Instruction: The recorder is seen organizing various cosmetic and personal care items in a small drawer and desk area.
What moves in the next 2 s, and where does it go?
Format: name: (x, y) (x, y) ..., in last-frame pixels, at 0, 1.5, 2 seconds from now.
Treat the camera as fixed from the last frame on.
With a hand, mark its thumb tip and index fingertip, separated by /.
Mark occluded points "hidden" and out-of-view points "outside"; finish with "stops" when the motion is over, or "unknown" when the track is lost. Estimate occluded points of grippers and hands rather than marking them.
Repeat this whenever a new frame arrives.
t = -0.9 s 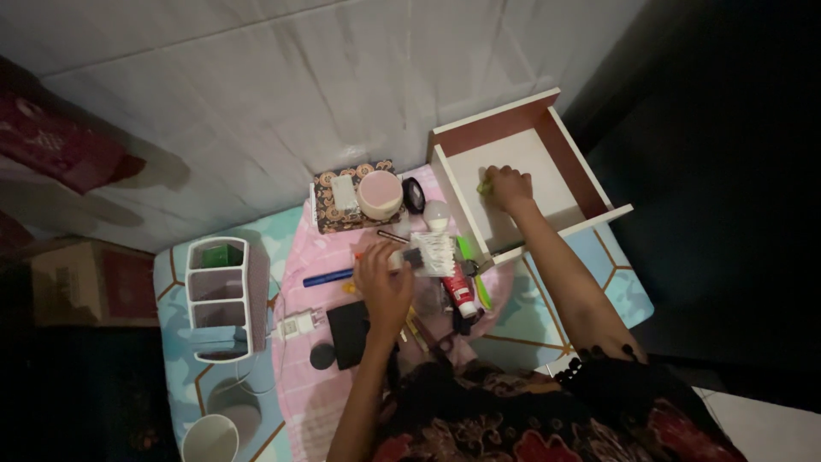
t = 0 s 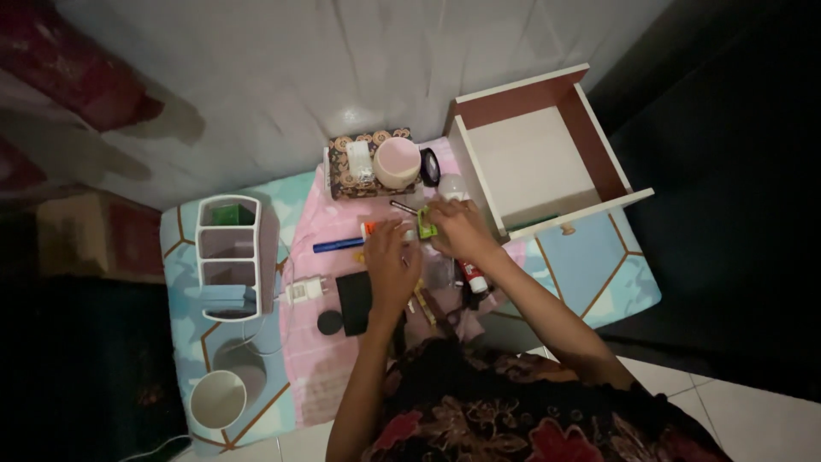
white compartment organizer: (231, 259) (244, 265) (299, 226)
left hand: (416, 245)/(407, 225) (269, 284)/(284, 271) (295, 256)/(306, 262)
right hand: (435, 240)/(429, 220) (293, 234)/(285, 229) (368, 242)/(359, 231)

